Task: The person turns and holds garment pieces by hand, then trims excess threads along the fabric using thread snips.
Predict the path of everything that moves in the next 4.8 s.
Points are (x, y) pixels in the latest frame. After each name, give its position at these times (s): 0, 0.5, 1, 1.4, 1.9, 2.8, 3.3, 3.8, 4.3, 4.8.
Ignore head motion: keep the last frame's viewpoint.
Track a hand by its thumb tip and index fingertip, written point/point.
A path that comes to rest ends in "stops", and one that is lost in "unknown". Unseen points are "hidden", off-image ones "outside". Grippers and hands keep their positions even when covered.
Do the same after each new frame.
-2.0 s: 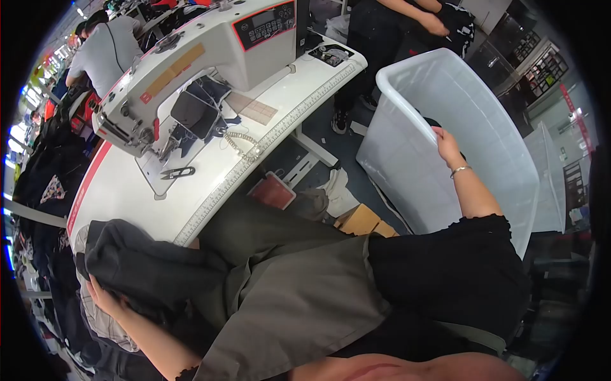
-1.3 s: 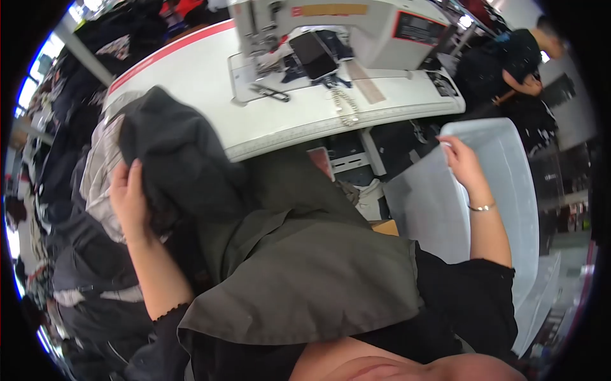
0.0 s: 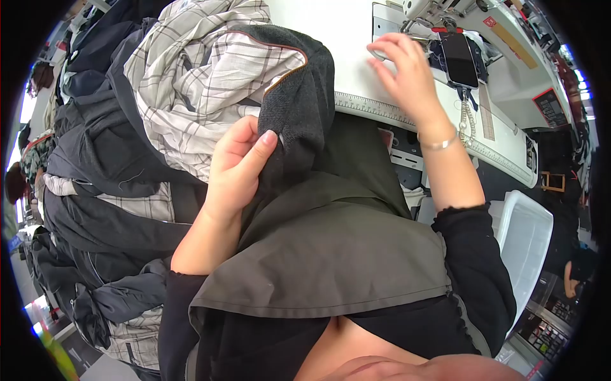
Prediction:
dark grey jacket with plaid lining: (239, 90) (236, 88) (234, 65) (223, 67) (230, 69) (235, 118) (250, 102) (233, 65) (249, 75) (231, 71)
left hand: (269, 133)/(275, 131) (277, 146)/(271, 149) (287, 153)/(260, 165) (278, 146)/(266, 126) (283, 139)/(273, 118) (268, 181)/(262, 174) (214, 129)/(217, 112) (164, 43)/(160, 29) (199, 71)/(201, 62) (123, 35)/(151, 20)
right hand: (375, 59)/(376, 47) (280, 172)/(297, 147) (288, 153)/(299, 134) (282, 145)/(290, 136) (287, 143)/(289, 131) (290, 178)/(293, 164) (397, 68)/(398, 58) (387, 64)/(397, 54) (402, 68)/(408, 68) (428, 71)/(430, 54)

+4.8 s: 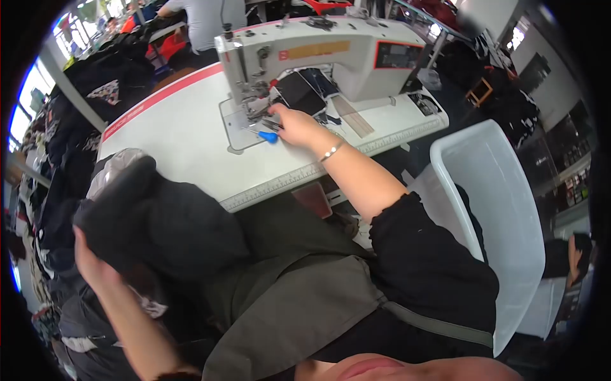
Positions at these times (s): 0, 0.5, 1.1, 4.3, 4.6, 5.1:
dark grey jacket with plaid lining: (153, 224) (120, 213) (150, 213) (79, 236) (105, 230) (125, 227)
black thread snips: (272, 125) (272, 143) hidden (547, 179) (252, 160) (212, 202)
left hand: (75, 225)/(86, 208) (64, 214)/(69, 196) (51, 146)/(69, 135) unknown
right hand: (279, 131)/(273, 115) (276, 126)/(269, 131) (536, 339)/(520, 235) unknown

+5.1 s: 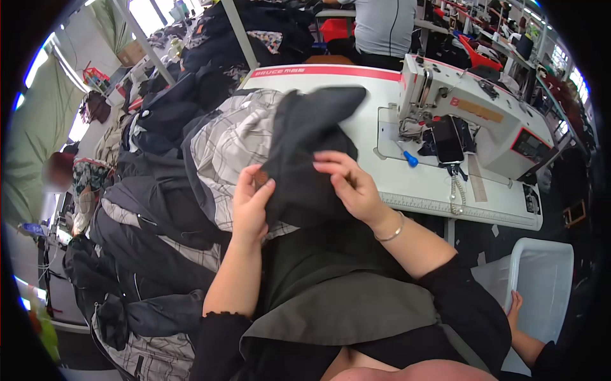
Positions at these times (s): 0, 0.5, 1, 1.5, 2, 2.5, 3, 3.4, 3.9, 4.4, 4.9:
dark grey jacket with plaid lining: (272, 157) (273, 161) (273, 162) (278, 163) (277, 165) (282, 171) (276, 172) (214, 97) (269, 97) (270, 101) (270, 104)
black thread snips: (366, 184) (323, 193) (332, 189) (337, 195) (344, 209) (351, 204) (332, 224) (384, 191) (378, 191) (374, 191) (370, 191)
left hand: (268, 181)/(259, 164) (271, 197)/(267, 183) (275, 197)/(262, 177) (257, 188)/(250, 176) (298, 176)/(302, 185) (300, 190)/(295, 195) (300, 210)/(297, 204) outside (290, 116)/(292, 115) (300, 142)/(302, 135) (298, 141)/(294, 130)
right hand: (334, 174)/(321, 170) (310, 196)/(309, 182) (323, 191)/(324, 189) (327, 193)/(329, 191) (324, 215)/(321, 199) (337, 200)/(333, 194) (327, 222)/(323, 214) (373, 187)/(366, 179) (370, 206)/(365, 201) (361, 195)/(357, 192) (359, 197)/(354, 192)

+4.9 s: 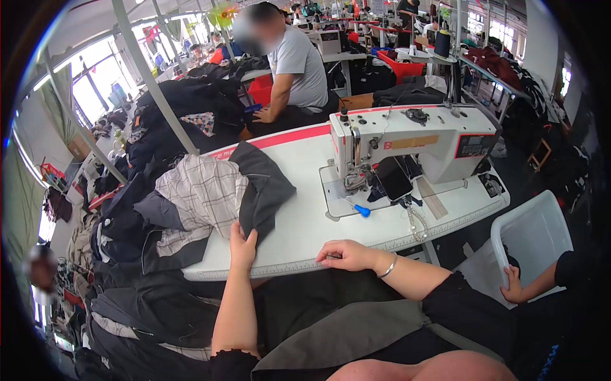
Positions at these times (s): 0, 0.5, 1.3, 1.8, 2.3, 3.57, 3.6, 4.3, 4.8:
dark grey jacket with plaid lining: (218, 202) (240, 232) (258, 246) (257, 247) (257, 246) (255, 243) (254, 243) (219, 262) (212, 265)
black thread snips: (333, 257) (290, 243) (309, 295) (310, 295) (318, 275) (319, 290) (319, 290) (299, 292) (283, 293)
left hand: (253, 229)/(247, 219) (290, 273)/(289, 260) (286, 289)/(284, 277) (292, 290)/(290, 282) (290, 290)/(289, 282) (281, 294)/(285, 284) (284, 296)/(287, 285) (264, 310)/(265, 302) (271, 312)/(266, 303)
right hand: (325, 266)/(319, 263) (280, 250)/(269, 248) (307, 283)/(305, 307) (307, 285)/(307, 303) (302, 293)/(309, 271) (310, 291)/(308, 285) (310, 292)/(308, 286) (293, 290)/(277, 287) (273, 302)/(271, 298)

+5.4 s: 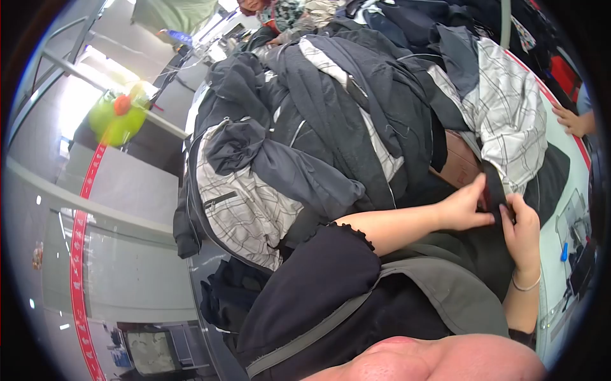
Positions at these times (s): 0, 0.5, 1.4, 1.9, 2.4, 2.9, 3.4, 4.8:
dark grey jacket with plaid lining: (506, 129) (530, 151) (540, 170) (538, 164) (538, 164) (538, 164) (537, 160) (535, 156)
black thread snips: (511, 214) (541, 221) (553, 249) (538, 243) (522, 238) (521, 241) (548, 238) (548, 211)
left hand: (487, 218)/(493, 176) (505, 189)/(519, 156) (507, 215)/(499, 210) (514, 214)/(515, 208) (516, 220)/(516, 214) (515, 222)/(515, 216) (515, 221)/(515, 216) (553, 148)/(559, 139)
right hand: (501, 207)/(506, 207) (535, 209)/(537, 210) (543, 236)/(546, 226) (549, 244)/(537, 230) (527, 233)/(513, 245) (527, 230)/(512, 244) (542, 240)/(538, 235) (540, 198)/(542, 197)

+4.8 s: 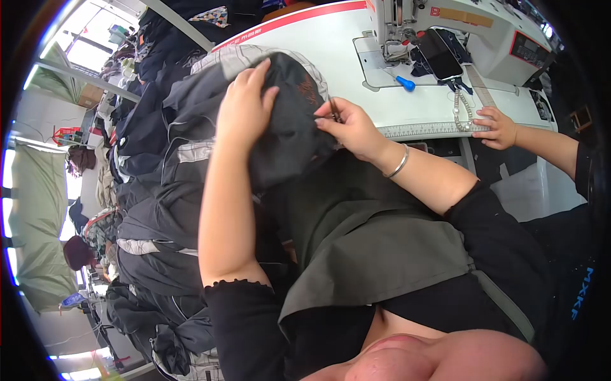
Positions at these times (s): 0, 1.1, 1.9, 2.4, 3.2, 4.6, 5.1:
dark grey jacket with plaid lining: (267, 114) (265, 128) (257, 135) (258, 135) (250, 140) (249, 149) (252, 146)
black thread snips: (335, 113) (338, 135) (325, 151) (318, 156) (305, 167) (307, 166) (323, 127)
left hand: (271, 82)/(267, 67) (313, 185)/(301, 190) (306, 218)/(296, 221) (309, 201)/(304, 201) (300, 208)/(291, 215) (292, 211)/(283, 217) (297, 211)/(288, 217)
right hand: (315, 122)/(316, 117) (324, 145)/(333, 140) (325, 156)/(320, 148) (301, 188)/(304, 177) (306, 183)/(300, 161) (302, 166)/(303, 153) (320, 128)/(321, 117)

